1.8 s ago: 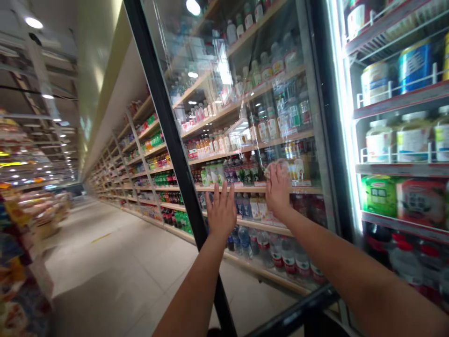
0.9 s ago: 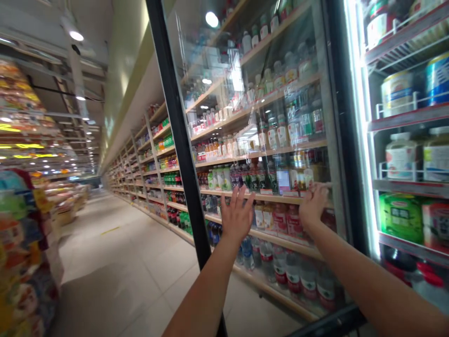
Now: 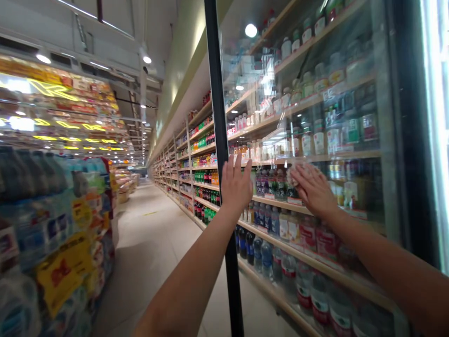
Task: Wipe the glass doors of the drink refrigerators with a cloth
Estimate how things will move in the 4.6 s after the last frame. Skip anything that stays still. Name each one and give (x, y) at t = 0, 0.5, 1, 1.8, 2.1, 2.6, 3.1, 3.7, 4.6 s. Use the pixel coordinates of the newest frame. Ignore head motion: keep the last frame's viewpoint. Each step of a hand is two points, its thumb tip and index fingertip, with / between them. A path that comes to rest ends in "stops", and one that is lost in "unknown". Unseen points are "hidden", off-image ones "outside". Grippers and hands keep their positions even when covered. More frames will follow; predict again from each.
small pale cloth: (302, 175) (296, 170) (307, 150) (303, 169) (298, 164) (297, 169) (289, 185) (329, 234) (266, 281)
black-framed glass refrigerator door: (305, 164) (299, 164) (295, 164) (295, 164) (295, 166) (294, 163) (290, 162) (293, 167) (288, 170)
left hand: (249, 178)/(252, 161) (226, 155)/(213, 146) (226, 156)/(213, 148) (249, 172)/(255, 155) (250, 174)/(258, 160) (249, 174)/(257, 161) (267, 204)/(265, 184) (267, 237)/(271, 221) (263, 243)/(268, 226)
right hand: (299, 186)/(291, 171) (288, 183)/(285, 166) (294, 159)/(299, 142) (292, 181)/(293, 164) (289, 174)/(289, 158) (289, 182)/(289, 164) (288, 201)/(280, 184) (317, 245)/(320, 226) (270, 296)/(255, 283)

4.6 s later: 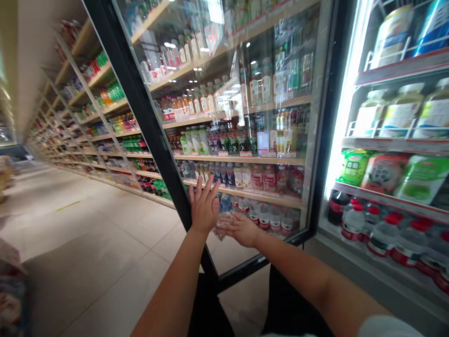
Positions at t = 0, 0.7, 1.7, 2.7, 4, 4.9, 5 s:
small pale cloth: (224, 226) (243, 182) (296, 166) (237, 153) (225, 163) (233, 157) (242, 161)
black-framed glass refrigerator door: (235, 117) (235, 122) (229, 115) (240, 111) (240, 101) (238, 110) (234, 107)
left hand: (217, 198)/(220, 181) (221, 222)/(215, 205) (222, 198)/(221, 183) (222, 199)/(220, 186) (246, 179)/(246, 159) (242, 160)/(244, 141) (250, 168)/(255, 152)
right hand: (229, 234)/(215, 231) (235, 200)/(228, 185) (284, 162)/(293, 151) (229, 173)/(220, 157) unknown

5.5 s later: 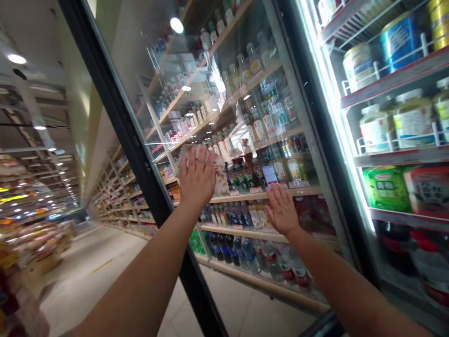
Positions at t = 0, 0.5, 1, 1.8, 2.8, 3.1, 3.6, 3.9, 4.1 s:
small pale cloth: (202, 168) (241, 198) (192, 172) (201, 184) (244, 220) (204, 183) (221, 198) (228, 205) (203, 193)
black-framed glass refrigerator door: (228, 154) (226, 156) (227, 156) (227, 155) (222, 157) (235, 166) (235, 167) (233, 166) (237, 163)
left hand: (215, 172)/(215, 153) (247, 205)/(254, 189) (207, 177)/(204, 158) (212, 187)/(215, 169) (250, 226)/(258, 210) (219, 189)/(217, 169) (234, 202)/(231, 183) (240, 212)/(241, 192) (218, 195)/(214, 176)
right hand: (266, 205)/(268, 188) (266, 205)/(268, 189) (266, 206)/(268, 189) (266, 206)/(268, 189) (266, 206)/(268, 189) (268, 205)/(268, 187) (262, 192)/(264, 172) (252, 183)/(253, 164) (253, 184)/(253, 166)

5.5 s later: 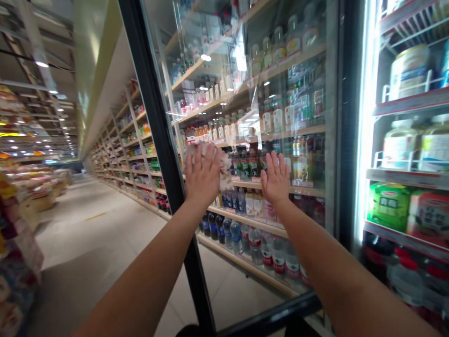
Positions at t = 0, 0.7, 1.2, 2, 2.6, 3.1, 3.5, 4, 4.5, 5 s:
small pale cloth: (209, 165) (207, 168) (239, 226) (231, 223) (226, 205) (224, 175) (235, 205) (215, 160) (234, 185) (232, 180)
left hand: (220, 172)/(223, 153) (219, 173)/(221, 154) (243, 230)/(252, 216) (239, 226)/(247, 212) (238, 211)/(241, 195) (234, 183)/(238, 165) (242, 209)/(248, 193) (225, 168)/(228, 149) (241, 191)/(249, 177) (238, 189)/(247, 174)

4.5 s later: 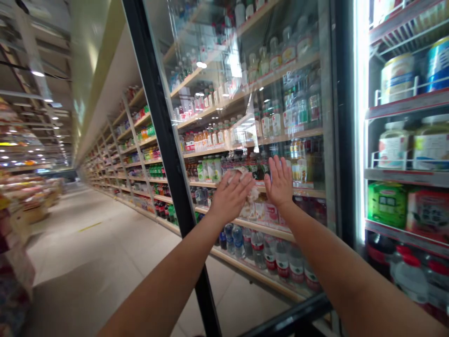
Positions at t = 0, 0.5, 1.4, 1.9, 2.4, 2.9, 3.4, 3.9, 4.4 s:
small pale cloth: (239, 188) (237, 184) (224, 181) (221, 174) (234, 200) (244, 195) (246, 200) (228, 176) (213, 163)
black-framed glass refrigerator door: (254, 150) (254, 150) (255, 152) (257, 151) (254, 151) (258, 165) (259, 163) (258, 164) (265, 157)
left hand: (246, 194)/(254, 181) (243, 193)/(251, 177) (231, 187)/(237, 168) (229, 182)/(236, 165) (238, 205)/(249, 190) (242, 200)/(254, 184) (244, 207)/(257, 189) (231, 187)/(236, 164) (224, 173)/(224, 148)
right hand: (266, 176)/(269, 159) (267, 176)/(269, 158) (269, 169)/(280, 151) (272, 166)/(283, 149) (273, 165)/(282, 150) (278, 169)/(287, 151) (281, 169)/(290, 149) (277, 170)/(287, 151) (275, 168)/(283, 151)

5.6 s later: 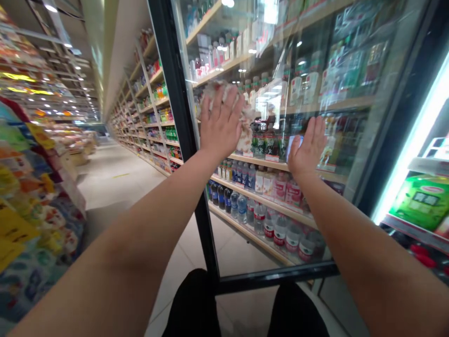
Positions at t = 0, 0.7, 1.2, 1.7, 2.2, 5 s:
small pale cloth: (227, 110) (233, 139) (244, 152) (252, 148) (252, 152) (317, 117)
black-framed glass refrigerator door: (284, 126) (287, 122) (288, 119) (281, 118) (282, 118) (282, 112)
left hand: (241, 125)/(246, 97) (243, 147)/(250, 125) (246, 161)/(258, 143) (257, 159)/(265, 139) (255, 156)/(271, 143) (254, 146)/(254, 120)
right hand: (298, 138)/(312, 120) (295, 140)/(311, 121) (294, 139)/(309, 120) (293, 139)/(308, 120) (294, 139)/(310, 120) (296, 123)/(316, 106)

